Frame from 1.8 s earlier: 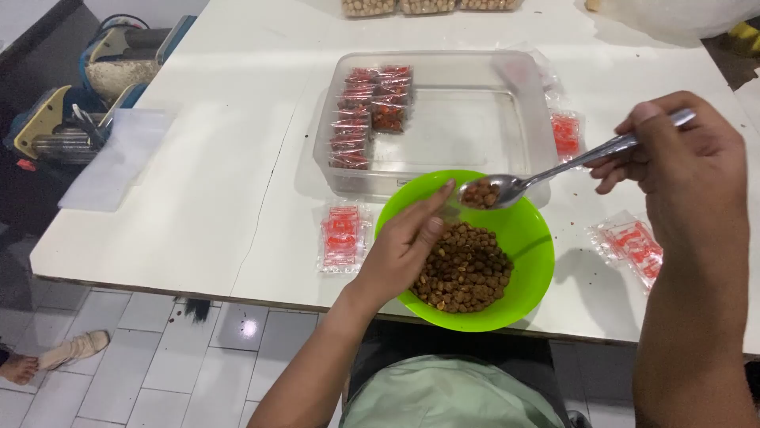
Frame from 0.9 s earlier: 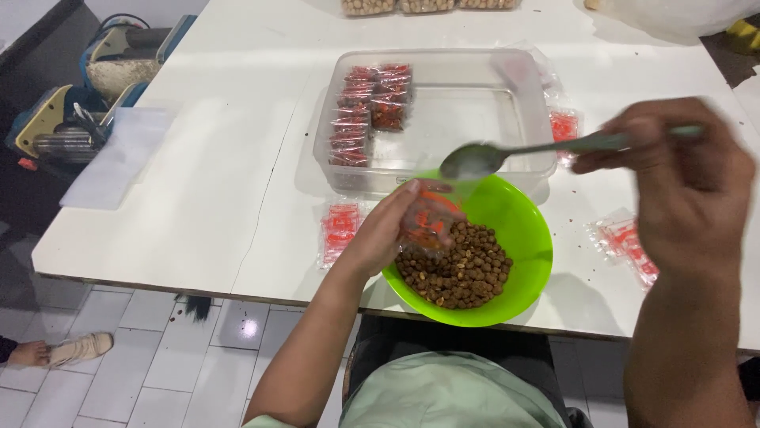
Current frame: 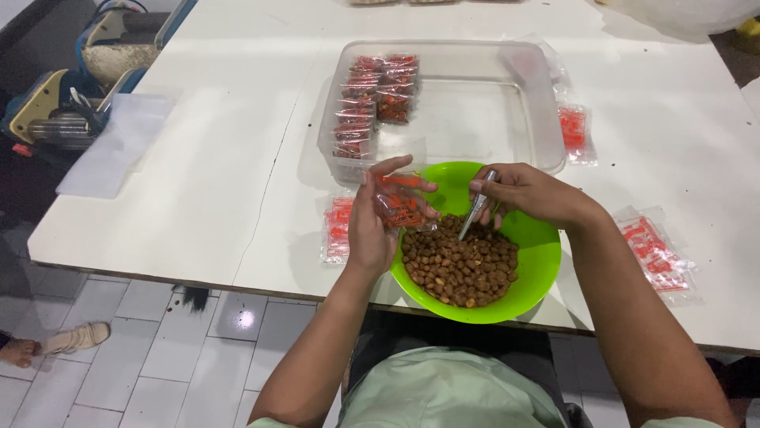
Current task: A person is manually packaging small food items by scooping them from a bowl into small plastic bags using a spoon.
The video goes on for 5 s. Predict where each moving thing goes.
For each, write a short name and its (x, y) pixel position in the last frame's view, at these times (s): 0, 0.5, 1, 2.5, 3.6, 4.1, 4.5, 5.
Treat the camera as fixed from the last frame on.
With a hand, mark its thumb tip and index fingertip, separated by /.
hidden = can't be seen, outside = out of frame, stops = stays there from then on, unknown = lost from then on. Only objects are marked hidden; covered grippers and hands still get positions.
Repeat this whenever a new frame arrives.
metal spoon: (471, 216) (475, 210) (529, 203) (558, 146) (516, 177) (495, 209) (486, 225) (496, 211)
small clear plastic bag with red print: (400, 196) (393, 193) (401, 193) (448, 218) (403, 201) stops
left hand: (361, 175)/(409, 159) (353, 178)/(394, 157) (363, 173)/(398, 154) (440, 196)/(463, 186) (371, 173)/(409, 160) (371, 172)/(410, 161) (360, 176)/(403, 161) (362, 172)/(398, 157)
right hand: (474, 183)/(468, 199) (489, 168)/(480, 183) (568, 163)/(560, 178) (624, 88)/(611, 111) (523, 173)/(516, 168) (501, 181)/(495, 198) (488, 191)/(481, 205) (524, 166)/(516, 183)

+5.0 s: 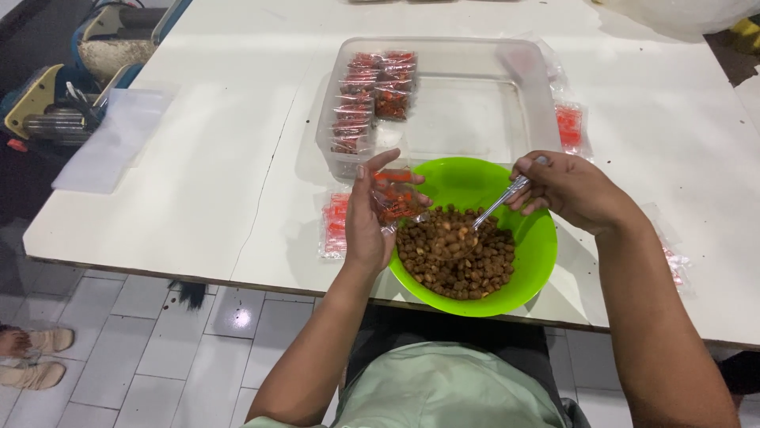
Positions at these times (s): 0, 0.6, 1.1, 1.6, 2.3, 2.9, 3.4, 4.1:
metal spoon: (494, 207) (522, 206) (530, 201) (582, 127) (538, 160) (523, 213) (484, 226) (500, 213)
small clear plastic bag with red print: (398, 193) (407, 193) (412, 195) (436, 200) (437, 208) (414, 198) (413, 197) (409, 193)
left hand: (362, 167)/(398, 152) (373, 167)/(405, 153) (387, 168)/(417, 158) (420, 182)/(440, 169) (435, 190)/(441, 177) (403, 182)/(416, 165) (403, 184)/(412, 162) (393, 176)/(402, 162)
right hand: (522, 162)/(514, 179) (557, 164)/(551, 180) (570, 158)/(564, 175) (667, 65)/(656, 90) (596, 154)/(587, 151) (533, 173)/(533, 194) (496, 192)/(489, 204) (538, 172)/(530, 186)

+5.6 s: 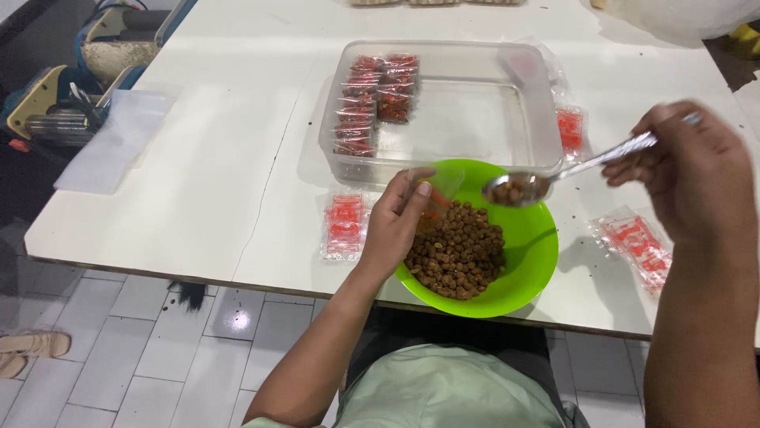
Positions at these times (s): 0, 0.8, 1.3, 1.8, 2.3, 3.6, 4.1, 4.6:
metal spoon: (584, 164) (475, 192) (489, 187) (529, 159) (554, 114) (464, 218) (493, 199) (519, 204)
small clear plastic bag with red print: (435, 204) (437, 201) (446, 206) (441, 215) (434, 199) (403, 183) (406, 183) (420, 185)
left hand: (427, 187)/(434, 173) (452, 202)/(452, 186) (452, 200)/(457, 201) (437, 190)/(451, 184) (437, 211)/(446, 190) (395, 182)/(394, 159) (399, 180)/(397, 158) (418, 184)/(410, 162)
right hand: (650, 116)/(640, 134) (506, 175)/(493, 173) (529, 163)/(516, 167) (577, 132)/(567, 135) (649, 80)/(637, 85) (467, 177)/(459, 193) (521, 155)/(513, 171) (552, 162)/(544, 178)

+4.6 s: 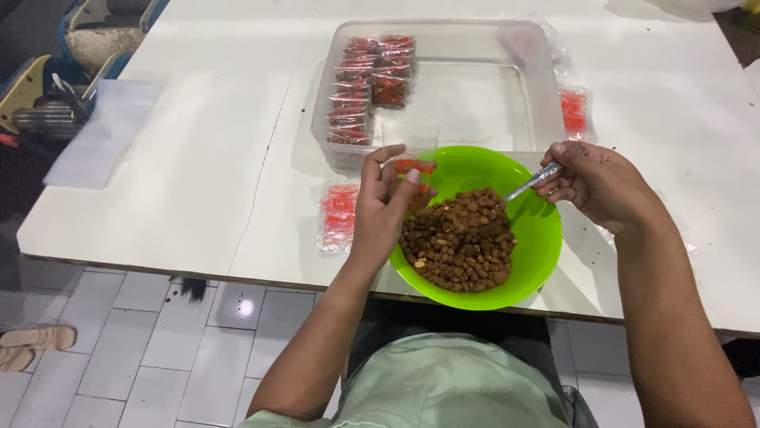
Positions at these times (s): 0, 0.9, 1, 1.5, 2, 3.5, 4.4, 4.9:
metal spoon: (520, 191) (532, 198) (532, 198) (593, 125) (494, 134) (490, 216) (499, 203) (513, 202)
small clear plastic bag with red print: (416, 176) (421, 178) (422, 178) (426, 182) (428, 186) (394, 186) (395, 187) (422, 191)
left hand: (413, 174)/(405, 151) (422, 176)/(411, 149) (423, 177)/(412, 151) (446, 197)/(425, 156) (445, 192)/(431, 163) (356, 165)/(395, 156) (367, 168)/(394, 158) (403, 173)/(423, 165)
right hand: (555, 148)/(546, 164) (570, 149)/(564, 169) (571, 150)/(563, 169) (663, 64)/(650, 87) (535, 93)/(528, 100) (495, 182)/(489, 194) (536, 159)/(531, 173) (553, 159)/(546, 177)

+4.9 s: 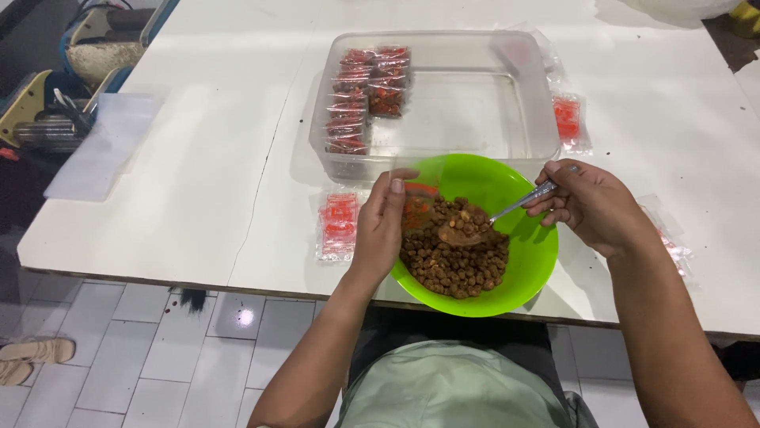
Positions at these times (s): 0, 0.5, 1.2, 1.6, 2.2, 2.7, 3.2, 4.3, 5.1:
metal spoon: (509, 209) (518, 213) (576, 151) (556, 122) (467, 176) (492, 174) (515, 173) (473, 192) (472, 220)
small clear plastic bag with red print: (418, 201) (421, 202) (428, 208) (428, 213) (434, 213) (438, 220) (431, 219) (386, 198) (382, 200)
left hand: (399, 184)/(420, 175) (404, 185)/(423, 179) (414, 190)/(434, 186) (414, 192)/(436, 190) (437, 193)/(442, 198) (434, 196)/(448, 195) (439, 200)/(443, 196) (342, 172)/(385, 166) (338, 179)/(381, 166)
right hand: (547, 166)/(541, 184) (553, 166)/(548, 186) (644, 88)/(632, 110) (629, 46)/(619, 77) (506, 146)/(492, 148) (553, 152)/(535, 144) (570, 145)/(550, 137) (496, 157)/(486, 168) (486, 175)/(480, 191)

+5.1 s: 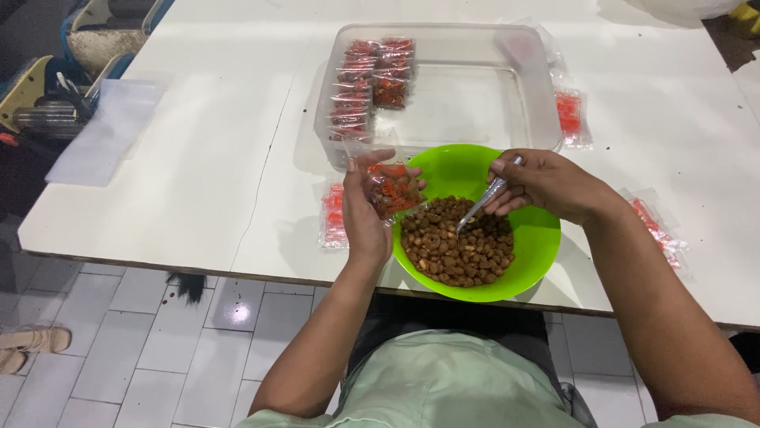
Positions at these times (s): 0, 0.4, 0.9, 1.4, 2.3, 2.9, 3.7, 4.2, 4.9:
metal spoon: (477, 207) (490, 198) (519, 195) (540, 178) (530, 134) (586, 129) (518, 211) stops
small clear plastic bag with red print: (389, 185) (390, 184) (417, 184) (428, 186) (445, 198) (440, 204) (453, 186) (486, 178) (489, 179)
left hand: (347, 163)/(389, 153) (354, 161)/(391, 154) (421, 174)/(414, 159) (435, 178)/(428, 168) (449, 183)/(445, 180) (441, 177)/(449, 183) (425, 140)/(467, 127) (493, 217)/(478, 164) (482, 190)/(478, 177)
right hand: (492, 163)/(486, 180) (525, 147)/(514, 166) (558, 147)/(548, 165) (584, 130)/(576, 147) (583, 85)/(576, 96) (683, 90)/(667, 100) (600, 172)/(618, 154) (496, 215)/(493, 187) (494, 204)/(487, 180)

